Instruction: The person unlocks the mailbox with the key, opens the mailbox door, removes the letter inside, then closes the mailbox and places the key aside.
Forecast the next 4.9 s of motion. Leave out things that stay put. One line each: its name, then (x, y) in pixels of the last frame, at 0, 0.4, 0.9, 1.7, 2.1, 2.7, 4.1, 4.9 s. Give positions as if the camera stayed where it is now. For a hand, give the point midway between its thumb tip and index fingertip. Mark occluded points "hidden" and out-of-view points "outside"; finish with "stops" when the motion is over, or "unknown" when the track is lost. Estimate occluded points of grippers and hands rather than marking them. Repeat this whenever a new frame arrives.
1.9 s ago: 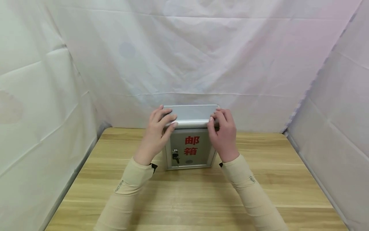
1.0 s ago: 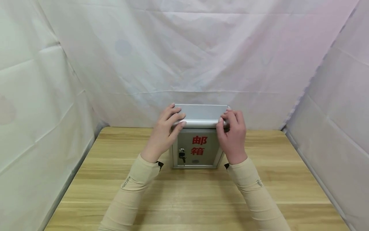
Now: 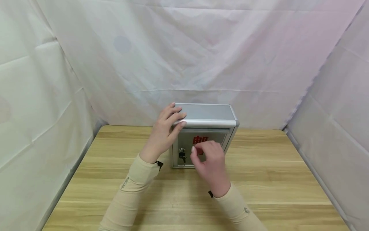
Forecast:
bunch of black-headed keys: (182, 155) (182, 155) (182, 155) (183, 153) (183, 154) (183, 156) (189, 169) hidden
left hand: (185, 119) (181, 117) (179, 116) stops
right hand: (194, 149) (181, 157) (182, 159) (184, 161) (184, 163) (185, 160) (177, 152) (224, 181)

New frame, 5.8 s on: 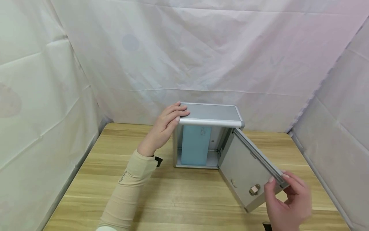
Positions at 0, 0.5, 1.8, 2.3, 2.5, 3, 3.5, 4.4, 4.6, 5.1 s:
light blue envelope: (195, 145) (195, 145) (195, 145) (195, 145) (195, 145) (195, 145) (195, 145) (194, 146) (196, 150) (206, 153)
right hand: (281, 178) (293, 171) (236, 166) (211, 153) (208, 149) (206, 146) (204, 145) (202, 153) (204, 157) (219, 163)

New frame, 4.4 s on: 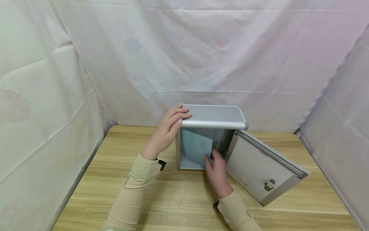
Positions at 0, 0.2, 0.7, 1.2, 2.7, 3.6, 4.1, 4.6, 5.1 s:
light blue envelope: (197, 148) (198, 152) (209, 155) (203, 179) (205, 198) (203, 187) stops
right hand: (206, 155) (208, 159) (223, 165) (219, 184) (206, 210) (203, 199) (202, 198) (206, 185) (230, 174)

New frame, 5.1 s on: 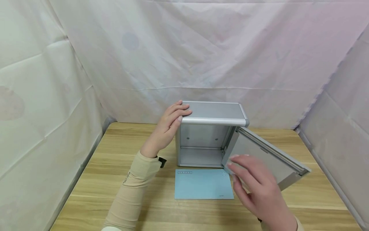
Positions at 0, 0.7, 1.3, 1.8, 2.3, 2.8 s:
right hand: (231, 172) (282, 165) (299, 165) unknown

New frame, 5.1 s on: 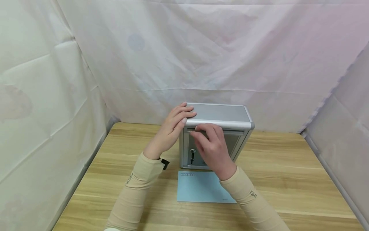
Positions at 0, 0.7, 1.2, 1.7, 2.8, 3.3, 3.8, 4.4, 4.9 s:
right hand: (194, 135) (200, 142) (199, 153) (192, 159) (190, 159) (190, 159) (191, 159) (188, 158) (188, 158)

